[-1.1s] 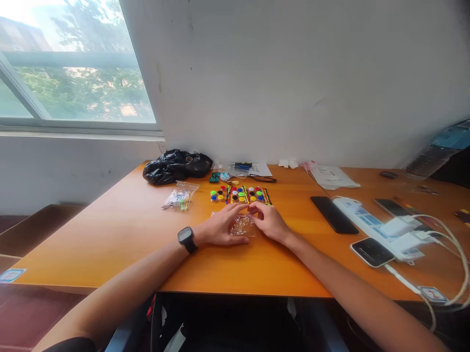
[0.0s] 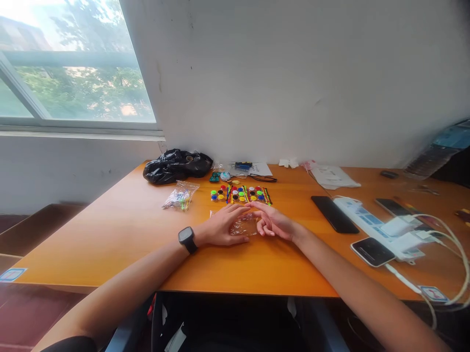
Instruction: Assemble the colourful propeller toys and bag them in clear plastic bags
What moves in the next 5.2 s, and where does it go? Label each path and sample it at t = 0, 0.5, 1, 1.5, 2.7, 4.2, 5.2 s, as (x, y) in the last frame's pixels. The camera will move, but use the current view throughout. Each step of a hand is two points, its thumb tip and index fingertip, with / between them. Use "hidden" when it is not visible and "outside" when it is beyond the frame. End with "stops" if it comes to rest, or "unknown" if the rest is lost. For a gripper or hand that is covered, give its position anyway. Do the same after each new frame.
clear plastic bag: (241, 226) (250, 246) stops
left hand: (250, 242)/(255, 209) (241, 211)/(243, 205) (215, 201)/(220, 197) (226, 202)/(227, 197) (235, 209)/(235, 203) (230, 204)/(229, 200) (233, 200)/(233, 203)
right hand: (251, 202)/(245, 207) (245, 217)/(245, 218) (244, 226)/(241, 222) (245, 214)/(244, 220) (246, 213)/(244, 220) (246, 213)/(245, 221) (249, 210)/(247, 207)

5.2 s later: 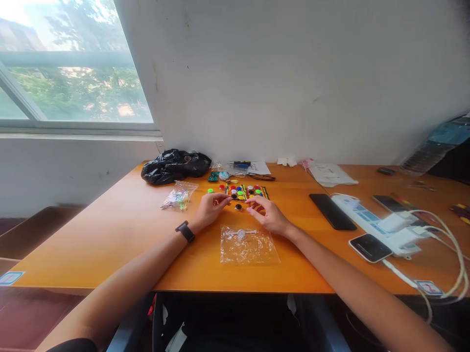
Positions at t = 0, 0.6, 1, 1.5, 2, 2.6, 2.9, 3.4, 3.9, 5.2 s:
black propeller stick: (231, 198) (237, 203) (241, 203) (241, 203) (242, 204) (241, 204) (241, 204) (242, 206) (239, 206) (242, 212)
left hand: (231, 199)/(232, 202) (234, 208)/(236, 204) (235, 212)/(242, 203) (235, 212)/(243, 205) (235, 212)/(243, 206) (236, 212)/(244, 206) (236, 213)/(243, 208) (240, 215)/(241, 211) (239, 209)/(240, 200) (241, 211)/(243, 204)
right hand: (248, 209)/(245, 206) (248, 205)/(246, 207) (248, 205)/(245, 207) (248, 206)/(245, 208) (245, 208)/(245, 208) (245, 209)/(245, 207) (245, 209)/(245, 207) (245, 209)/(245, 209) (246, 206)/(245, 205) (252, 198)/(251, 206)

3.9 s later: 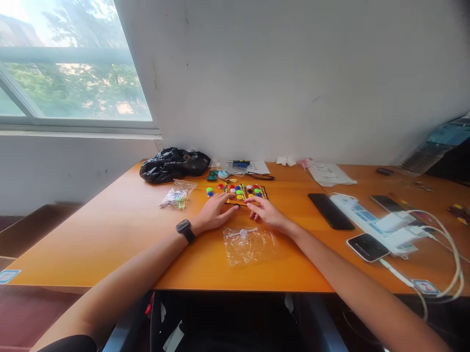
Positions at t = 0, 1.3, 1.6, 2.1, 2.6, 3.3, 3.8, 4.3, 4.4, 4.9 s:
clear plastic bag: (250, 245) (250, 245) (250, 245) (250, 245) (255, 251) (240, 234) (237, 212) (237, 213) (237, 214) (237, 217)
black round toy hub: hidden (238, 211) (238, 211) (239, 211) (244, 205) (252, 196) (262, 195) (250, 205) (243, 209) (238, 218)
black propeller stick: (238, 204) (241, 210) (241, 210) (238, 209) (235, 208) (246, 198) (266, 193) (247, 205) (240, 208) (237, 219)
left hand: (238, 208)/(239, 199) (240, 210)/(242, 203) (237, 207)/(241, 202) (238, 212)/(241, 211) (256, 262)/(267, 231) (242, 252)/(257, 222) (242, 226)/(245, 199) (243, 226)/(245, 198) (244, 227)/(246, 199) (243, 229)/(247, 203)
right hand: (245, 204)/(244, 204) (252, 197)/(251, 204) (250, 200)/(250, 204) (246, 212)/(243, 210) (248, 210)/(246, 211) (252, 196)/(254, 200) (266, 188)/(269, 193) (256, 198)/(255, 198) (251, 204)/(249, 203) (247, 221)/(243, 219)

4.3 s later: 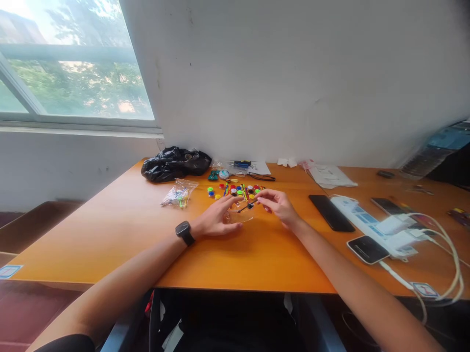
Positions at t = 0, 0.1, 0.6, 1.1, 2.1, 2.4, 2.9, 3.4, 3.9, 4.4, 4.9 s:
clear plastic bag: (238, 213) (238, 214) (238, 217) (239, 220) (240, 224) (240, 224) (239, 219) (243, 218) (244, 242) (242, 248) (242, 248)
black round toy hub: (250, 205) (243, 209) (238, 218) hidden hidden hidden hidden hidden (243, 240) (237, 239) (237, 239)
black propeller stick: (248, 205) (241, 208) (237, 219) hidden hidden hidden hidden hidden (246, 241) (244, 245) (244, 245)
left hand: (244, 226)/(246, 199) (244, 227)/(246, 200) (244, 229)/(248, 203) (246, 235)/(252, 209) (246, 238)/(250, 211) (246, 239)/(250, 212) (246, 231)/(248, 207) (246, 228)/(247, 202) (247, 241)/(252, 222) (225, 202)/(229, 201) (215, 195)/(219, 191)
right hand: (256, 198)/(255, 199) (252, 205)/(249, 203) (247, 221)/(243, 219) (246, 218)/(240, 218) (247, 220)/(254, 228) (251, 226)/(259, 228) (254, 222)/(259, 223) (256, 212)/(254, 211) (253, 204)/(254, 208) (245, 234)/(244, 230) (247, 233)/(244, 231)

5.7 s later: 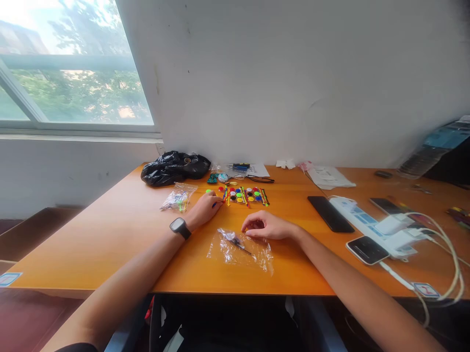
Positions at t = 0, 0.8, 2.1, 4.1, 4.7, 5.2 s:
blue propeller stick: (224, 197) hidden (241, 217) (234, 210) (233, 212) (237, 212)
left hand: (222, 202)/(224, 204) (216, 203)/(219, 205) (238, 219)/(240, 218) unknown
right hand: (246, 235)/(243, 234) (242, 248)/(234, 233) (249, 218)/(250, 219) (245, 210)/(239, 212) (244, 212)/(240, 214) (243, 214)/(239, 215)

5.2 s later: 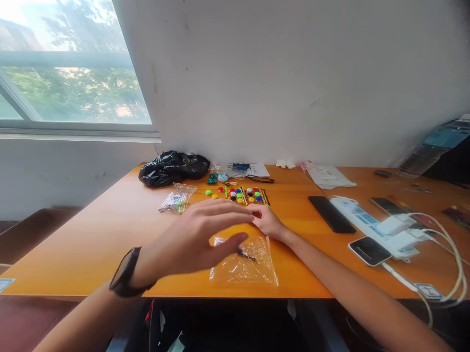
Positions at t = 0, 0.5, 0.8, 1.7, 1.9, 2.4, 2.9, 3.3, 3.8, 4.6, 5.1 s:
left hand: (241, 246)/(261, 227) (242, 217)/(242, 218) (240, 218)/(242, 218) (241, 223)/(241, 217) (239, 213)/(240, 205) (230, 197)/(232, 198) (212, 198)/(217, 191) (216, 197)/(216, 192) (220, 193)/(220, 200) (223, 203)/(226, 200) (227, 206)/(221, 210)
right hand: (243, 216)/(240, 217) (243, 214)/(243, 213) (244, 214)/(245, 212) (247, 209)/(246, 209) (251, 202)/(251, 202) (255, 197)/(250, 207) (256, 196)/(253, 205) (255, 197)/(252, 206) (258, 195)/(252, 207) (245, 215)/(241, 213) (245, 218)/(240, 214)

